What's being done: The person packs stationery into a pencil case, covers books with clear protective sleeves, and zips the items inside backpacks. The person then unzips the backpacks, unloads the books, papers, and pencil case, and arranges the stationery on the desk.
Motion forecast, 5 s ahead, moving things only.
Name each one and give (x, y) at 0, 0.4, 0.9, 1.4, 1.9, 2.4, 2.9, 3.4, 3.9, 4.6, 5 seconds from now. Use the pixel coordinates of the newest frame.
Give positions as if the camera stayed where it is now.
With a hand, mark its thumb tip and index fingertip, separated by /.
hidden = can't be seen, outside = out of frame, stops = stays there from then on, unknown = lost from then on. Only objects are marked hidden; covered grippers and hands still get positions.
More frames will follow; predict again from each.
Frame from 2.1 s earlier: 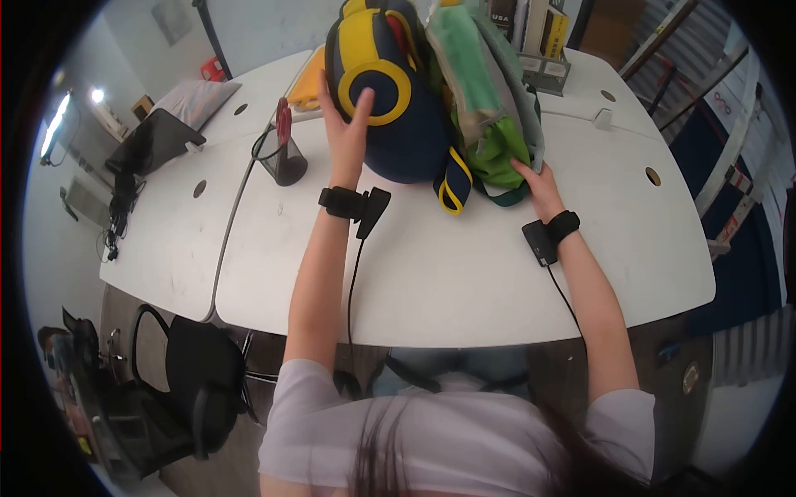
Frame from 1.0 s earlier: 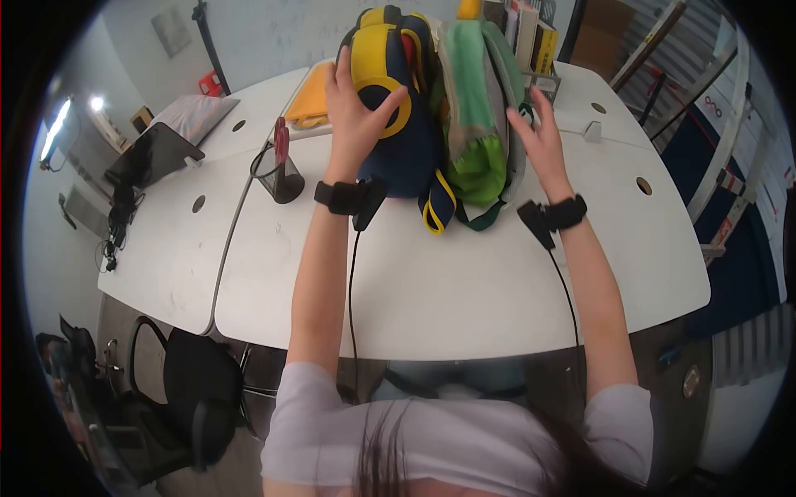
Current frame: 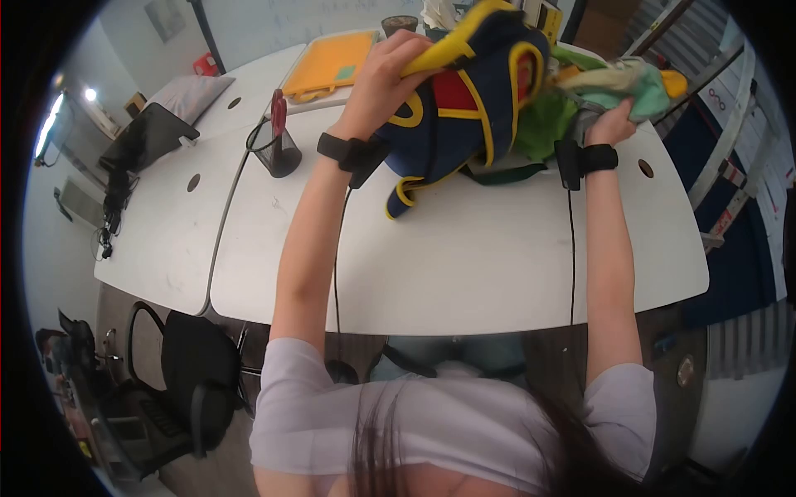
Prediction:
red, navy and yellow backpack: (463, 99) (499, 162) (456, 139) (442, 131) (447, 125) (439, 123) (438, 124) (437, 122) (436, 126) (443, 134) (445, 134)
green and yellow backpack: (582, 99) (648, 149) (616, 177) (621, 183) (609, 173) stops
left hand: (434, 69)/(430, 49) (443, 198)/(472, 192) (415, 161)/(435, 152) (394, 200)/(399, 182) (471, 174)/(496, 145) (448, 165)/(472, 141) (445, 170)/(472, 140) (449, 173)/(467, 162) (455, 190)/(457, 182) (364, 136)/(365, 134) (380, 143)/(379, 127)
right hand: (630, 95)/(623, 95) (669, 167)/(658, 155) (622, 195)/(593, 188) (551, 144)/(545, 133) (523, 115)/(518, 110) (509, 99)/(510, 87) (529, 125)/(532, 122) (490, 172)/(480, 158) (489, 175)/(480, 159) (523, 90)/(522, 82) (502, 44)/(502, 41)

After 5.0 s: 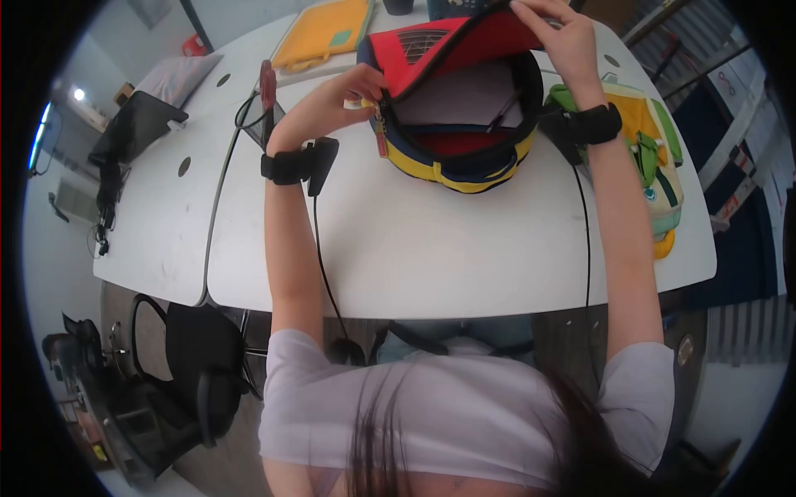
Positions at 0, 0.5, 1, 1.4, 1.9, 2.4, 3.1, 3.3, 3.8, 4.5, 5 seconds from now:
red, navy and yellow backpack: (454, 102) (454, 99) (454, 101) (466, 106) (466, 112) (463, 111) (460, 125) (458, 131) (456, 107) (443, 88) (453, 100)
stack of books with blue cover: (454, 122) (454, 122) (454, 122) (454, 122) (454, 122) (454, 122) (447, 127) (445, 122) (455, 108) (460, 107) (465, 107)
white paper booklet: (454, 99) (454, 99) (454, 99) (454, 99) (454, 99) (454, 99) (445, 107) (444, 108) (451, 98) (455, 90) (459, 82)
black-grip ballpoint pen: (501, 114) (501, 114) (501, 114) (501, 114) (512, 104) (510, 112) (476, 117) (477, 114) hidden hidden hidden
left hand: (380, 112)/(379, 94) (358, 70)/(350, 69) (406, 74)/(408, 53) (398, 42)/(386, 38) (393, 36)/(384, 36) (385, 29)/(376, 37) (418, 54)/(406, 49) (423, 62)/(414, 63) (432, 71)/(421, 52) (425, 101)/(462, 78) (369, 91)/(408, 33)
right hand: (519, 6)/(518, 2) (534, 6)/(535, 5) (543, 33)/(540, 27) (518, 125)/(503, 106) (507, 109)/(498, 98) (503, 116)/(493, 93) (470, 104)/(469, 105) (463, 105)/(466, 105) (464, 119)/(468, 77) (457, 99)/(461, 65) (507, 62)/(506, 68)

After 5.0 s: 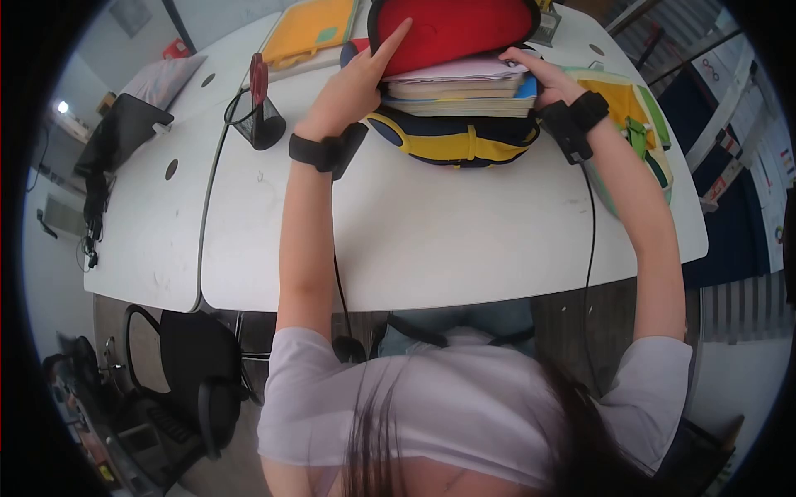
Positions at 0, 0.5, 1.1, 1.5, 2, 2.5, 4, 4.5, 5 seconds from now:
red, navy and yellow backpack: (450, 87) (456, 93) (448, 84) (460, 99) (438, 90) (409, 85) (388, 82) (397, 89) (409, 96)
stack of books with blue cover: (460, 94) (476, 99) (474, 113) (483, 105) (527, 167) (583, 178) (515, 191) stops
white paper booklet: (455, 70) (471, 73) (471, 91) (483, 80) (547, 148) (596, 168) (520, 184) stops
coverless textbook: (454, 86) (471, 89) (465, 115) (478, 97) (521, 206) hidden hidden hidden hidden
black-grip ballpoint pen: hidden hidden (518, 75) (534, 74) (562, 110) (633, 160) hidden (542, 151) (542, 151)
bunch of green and grey pens: hidden hidden hidden hidden hidden (373, 93) (373, 93) (359, 108) (542, 94)
left hand: (365, 80)/(407, 21) (382, 97)/(433, 40) (395, 126)/(398, 39) (403, 124)/(431, 48) (401, 75)/(403, 22) (328, 40)/(313, 11) (329, 54)/(330, 23) (328, 53)/(327, 37) (352, 91)/(367, 67)
right hand: (501, 50)/(498, 57) (515, 58)/(512, 64) (516, 68)/(509, 73) (530, 62)/(520, 70) (578, 121)/(563, 128) (635, 166)/(616, 162) (367, 51)/(352, 31) (379, 99)/(361, 99) (540, 112)/(538, 99)

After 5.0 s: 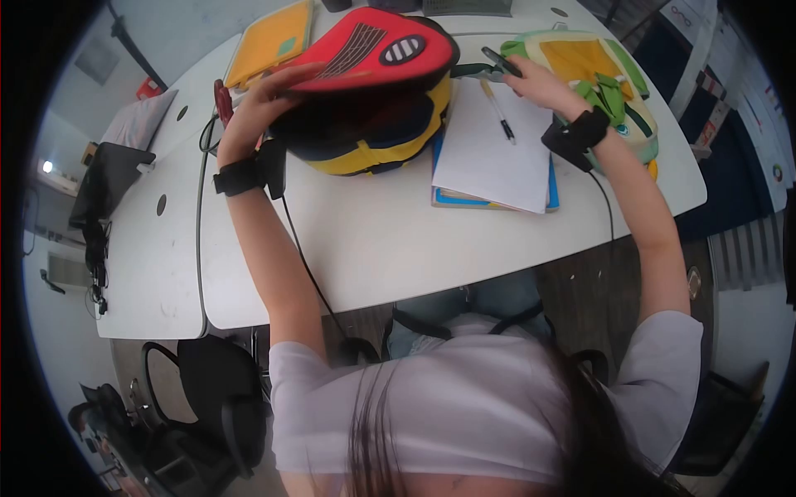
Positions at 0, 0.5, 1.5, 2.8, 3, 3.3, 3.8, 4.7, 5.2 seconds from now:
red, navy and yellow backpack: (363, 89) (367, 91) (334, 90) (317, 97) stops
stack of books with blue cover: (495, 155) (495, 155) (464, 139) (462, 141) (465, 141) (463, 145) (482, 146) (521, 169) (521, 169)
white paper booklet: (495, 147) (495, 147) (459, 129) (461, 131) (464, 131) (470, 125) (488, 122) (483, 120) (530, 80)
coverless textbook: hidden hidden hidden hidden hidden (441, 175) (433, 131) (467, 163) (466, 88)
bunch of green and grey pens: (501, 62) (514, 108) (514, 108) (498, 75) (488, 62) (488, 62) (488, 62) (488, 62) hidden
left hand: (307, 96)/(318, 71) (410, 129)/(442, 65) (333, 126)/(346, 76) (388, 139)/(396, 116) (395, 143)/(390, 123) (405, 139)/(394, 112) (436, 139)/(406, 97) (429, 131)/(413, 112) (419, 86)/(431, 78)
right hand: (502, 80)/(499, 68) (526, 103)/(524, 78) (487, 103)/(487, 107) (516, 81)/(521, 72) (497, 107)/(508, 120) (503, 111)/(508, 115) (514, 116)/(506, 117) (504, 114)/(495, 115) (562, 80)/(549, 74)

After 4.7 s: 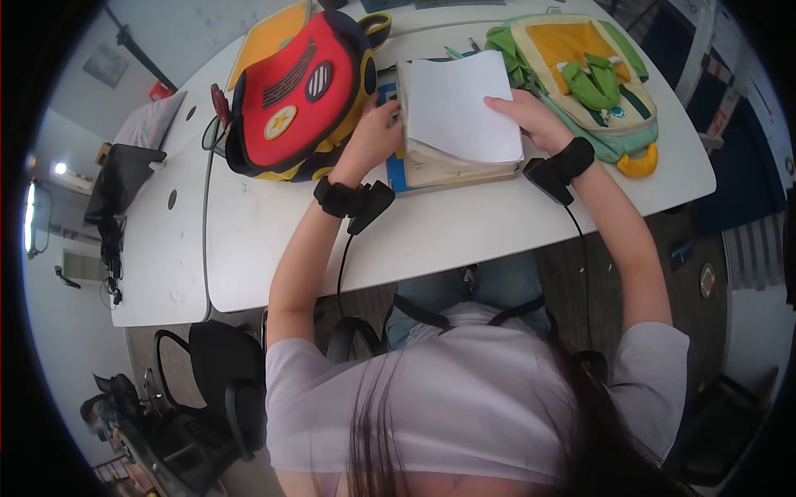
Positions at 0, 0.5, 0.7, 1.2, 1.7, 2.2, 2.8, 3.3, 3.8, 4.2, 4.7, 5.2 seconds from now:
white paper booklet: (463, 107) (504, 62) (545, 54) (517, 49) (477, 55) (463, 30) (458, 56) (465, 64) (458, 71) stops
coverless textbook: (445, 149) (431, 75) (446, 70) (419, 59) (411, 51) (441, 73) (446, 90) (457, 70) stops
left hand: (409, 121)/(397, 103) (389, 78)/(404, 69) (385, 76)/(402, 66) (387, 69)/(404, 62) (403, 50)/(421, 43) (408, 41)/(396, 28) (405, 81)/(415, 59) (449, 94)/(445, 83) (407, 69)/(417, 73) (401, 69)/(414, 70) (393, 65)/(408, 66) (392, 67)/(408, 66)
right hand: (484, 100)/(479, 102) (542, 61)/(530, 56) (559, 53)/(545, 47) (556, 50)/(546, 44) (517, 43)/(499, 45) (499, 24)/(491, 28) (485, 42)/(482, 50) (487, 42)/(489, 60) (499, 61)/(491, 69) (512, 48)/(494, 61) stops

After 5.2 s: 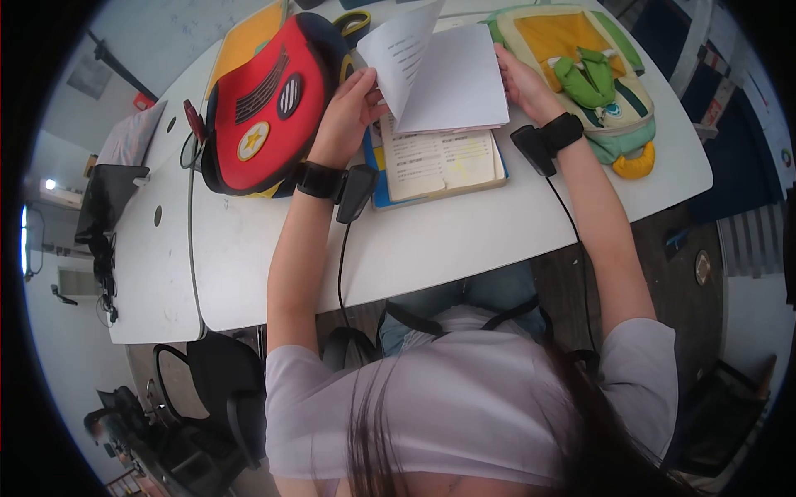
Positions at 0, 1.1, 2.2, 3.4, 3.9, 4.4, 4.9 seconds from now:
stack of books with blue cover: (438, 157) (428, 147) (403, 144) (420, 145) stops
white paper booklet: (442, 77) (436, 54) (428, 35) stops
coverless textbook: (440, 159) (440, 159) (423, 111) stops
left hand: (368, 72)/(386, 69) (371, 144)/(358, 124) (359, 123)/(341, 98) (579, 149)/(586, 139) (572, 140)/(571, 134) (566, 127)/(564, 124) (571, 147)/(573, 137)
right hand: (496, 46)/(480, 63) (470, 65)/(476, 32) (408, 160)/(397, 120) (647, 103)/(641, 98) (647, 109)/(648, 109) (616, 158)/(621, 160) (584, 147)/(581, 143)

